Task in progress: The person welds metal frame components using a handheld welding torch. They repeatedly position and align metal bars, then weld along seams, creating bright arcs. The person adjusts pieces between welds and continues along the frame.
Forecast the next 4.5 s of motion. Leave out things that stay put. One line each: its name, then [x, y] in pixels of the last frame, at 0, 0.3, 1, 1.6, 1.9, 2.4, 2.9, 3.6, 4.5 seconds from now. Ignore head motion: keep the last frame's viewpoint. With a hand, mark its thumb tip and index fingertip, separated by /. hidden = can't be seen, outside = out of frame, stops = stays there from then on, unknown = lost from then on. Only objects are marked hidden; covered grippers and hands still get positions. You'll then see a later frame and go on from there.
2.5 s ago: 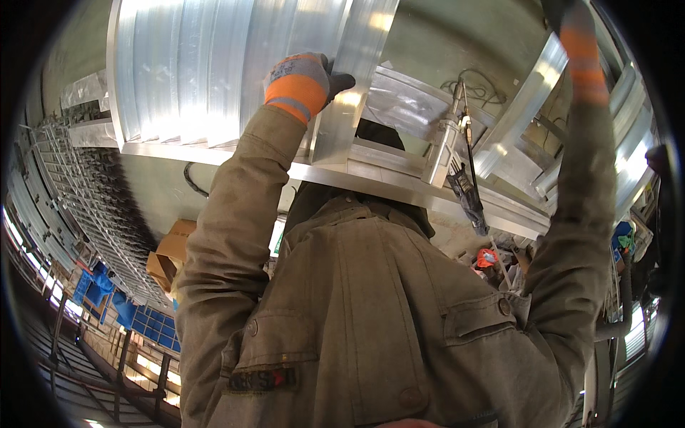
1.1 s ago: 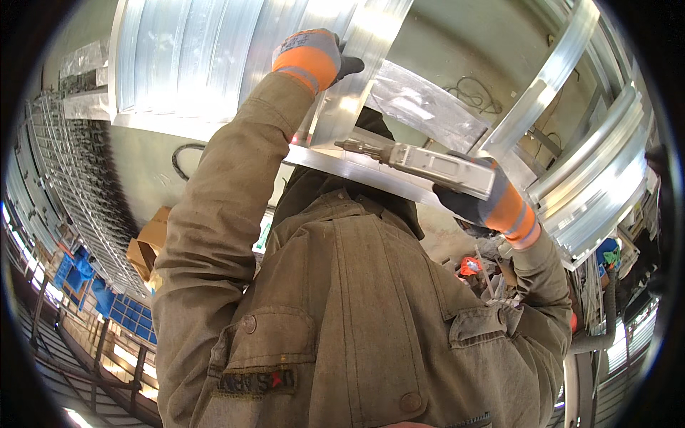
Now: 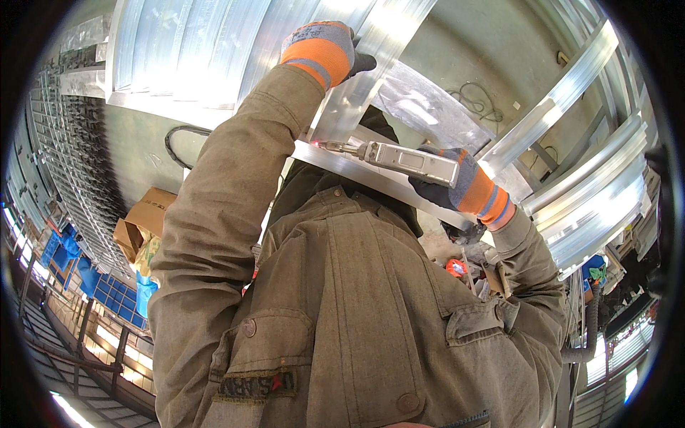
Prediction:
handheld welding torch: [401, 159] [402, 160] [404, 160] [410, 160] [411, 160] [416, 163] [485, 220] [545, 266] [530, 256]
aluminium louver slat: [554, 98] [554, 98] [554, 98] [554, 98] [554, 98] [554, 98] [554, 98] [598, 156] [566, 147]
left hand: [370, 63]/[339, 50] [378, 62]/[346, 55] [370, 63]/[339, 58] [368, 63]/[334, 56] [369, 63]/[334, 56] [368, 65]/[333, 57] [300, 38]/[285, 43] [514, 162]/[513, 112] [428, 111]/[409, 92]
right hand: [418, 187]/[414, 176] [417, 180]/[412, 169] [423, 186]/[419, 174] [427, 187]/[424, 177] [429, 186]/[426, 176] [432, 189]/[428, 174] [469, 238]/[481, 211] [526, 265]/[536, 260] [509, 259]/[522, 251]

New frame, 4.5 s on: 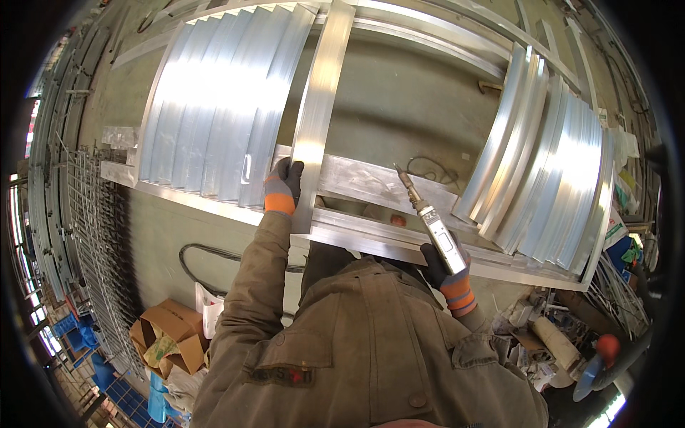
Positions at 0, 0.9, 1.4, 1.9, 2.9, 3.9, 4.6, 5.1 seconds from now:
handheld welding torch: [436, 229] [409, 228] [401, 224] [396, 223] [397, 242] [393, 240] [388, 235] [387, 235]
aluminium louver slat: [320, 105] [302, 105] [300, 103] [292, 128] [287, 128] [286, 131] [293, 97] [294, 104]
left hand: [299, 163]/[292, 159] [288, 155]/[283, 153] [286, 154]/[281, 152] [291, 155]/[278, 154] stops
right hand: [423, 248]/[432, 234] [398, 246]/[406, 231] [392, 243]/[399, 228] [391, 245]/[394, 230] [393, 261]/[395, 248] [392, 256]/[393, 244] [385, 255]/[384, 240] [384, 252]/[383, 239]

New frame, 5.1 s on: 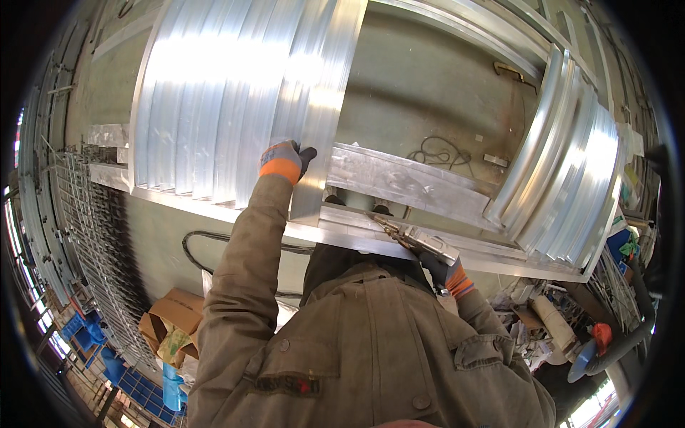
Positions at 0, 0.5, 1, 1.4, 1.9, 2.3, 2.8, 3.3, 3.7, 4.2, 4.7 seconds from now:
handheld welding torch: [424, 240] [423, 239] [394, 218] [353, 204] [348, 204] [350, 206] [348, 206] [351, 205] [354, 205] [359, 204] [362, 203]
aluminium louver slat: [327, 96] [324, 106] [320, 120] [321, 123] [320, 121] [320, 122] [319, 122] [317, 122] [317, 123] [317, 123] [312, 133]
left hand: [314, 151]/[293, 152] [320, 155]/[291, 145] [321, 156]/[295, 154] [322, 156]/[298, 154] [321, 157]/[298, 154] [321, 156]/[298, 152] [322, 155]/[299, 156] [323, 155]/[297, 155] [322, 155]/[297, 154] [323, 155]/[298, 160] [182, 180]/[184, 188]
right hand: [422, 258]/[420, 244] [421, 258]/[420, 242] [407, 248]/[396, 225] [369, 220]/[360, 208] [363, 220]/[354, 208] [370, 217]/[361, 205] [370, 214]/[355, 206] [370, 216]/[358, 207] [376, 216]/[362, 206] [378, 212]/[366, 202] [384, 215]/[372, 205]

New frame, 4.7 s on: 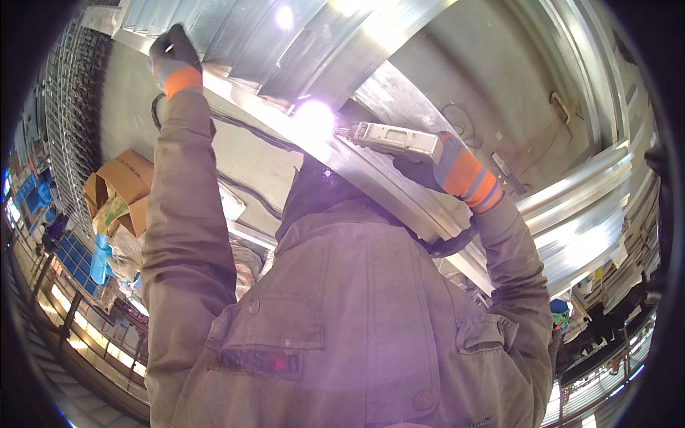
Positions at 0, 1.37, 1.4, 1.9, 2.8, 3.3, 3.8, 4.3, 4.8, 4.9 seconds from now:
handheld welding torch: [386, 138] [368, 129] [367, 129] [370, 130] [358, 111] [348, 104] [340, 102] [347, 103] stops
left hand: [177, 25]/[175, 37] [200, 50]/[204, 62] [213, 43]/[207, 61] [170, 65]/[199, 59] [173, 67]/[203, 72] [176, 65]/[205, 70] [179, 63]/[207, 73] [178, 65]/[209, 64] [176, 67]/[207, 72] [174, 67]/[208, 70]
right hand: [404, 165]/[396, 146] [382, 154]/[373, 134] [384, 151]/[373, 132] [384, 160]/[377, 137] [365, 145]/[359, 119] [353, 136]/[349, 114] [364, 115]/[350, 100] [355, 137]/[350, 112] [356, 136]/[354, 112] [357, 136]/[355, 110]

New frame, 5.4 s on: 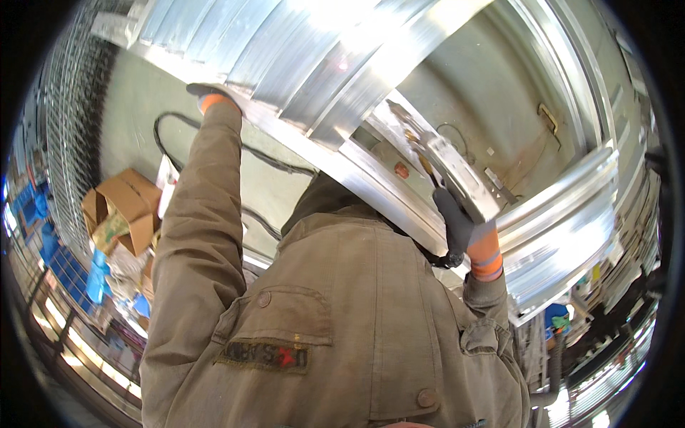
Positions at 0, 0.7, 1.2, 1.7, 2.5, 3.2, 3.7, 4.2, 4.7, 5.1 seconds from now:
handheld welding torch: [449, 166] [482, 288] [480, 301] [497, 266] [492, 227] stops
aluminium louver slat: [560, 189] [560, 189] [556, 197] [558, 189] [473, 117] [472, 117] [473, 113] [470, 111] [470, 113] [464, 116]
left hand: [216, 81]/[220, 84] [362, 83]/[369, 68] [504, 196]/[498, 179] [459, 152]/[449, 134] [369, 116]/[361, 106] [383, 112]/[374, 105] [383, 111]/[374, 105] [382, 110]/[375, 106] [385, 113]/[376, 106] [384, 116]/[373, 107]
right hand: [439, 198]/[444, 176] [462, 283]/[477, 282] [467, 292]/[478, 293] [479, 265]/[491, 264] [475, 232]/[499, 241] [386, 152]/[384, 146] [385, 151]/[384, 145] [385, 151]/[386, 145] [385, 151]/[385, 144] [374, 154]/[376, 147]

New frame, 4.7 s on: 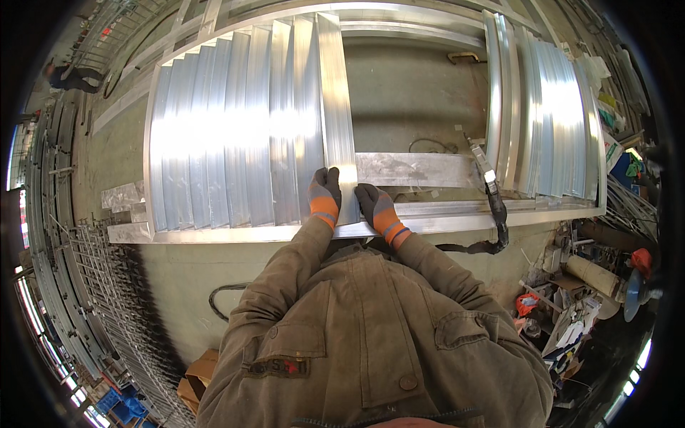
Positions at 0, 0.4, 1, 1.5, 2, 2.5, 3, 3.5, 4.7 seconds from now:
handheld welding torch: [484, 166] [484, 166] [484, 166] [484, 166] [484, 166] [484, 166] [486, 169] [495, 166] [386, 193]
aluminium louver slat: [337, 118] [336, 122] [330, 131] [328, 128] [328, 129] [329, 128] [340, 124] [338, 128] [332, 136]
left hand: [337, 169]/[331, 171] [338, 171]/[332, 174] [339, 176]/[327, 177] [337, 178]/[326, 179] [336, 179]/[324, 182] [336, 179]/[322, 180] [331, 181]/[317, 185] [333, 182]/[318, 185] [335, 174]/[319, 175]
right hand: [358, 191]/[358, 188] [352, 198]/[355, 195] [352, 198]/[358, 200] [350, 199]/[359, 205] [351, 201]/[357, 207] [496, 197]/[500, 190] [483, 192]/[492, 179] [489, 184]/[492, 174] [405, 198]/[394, 194]

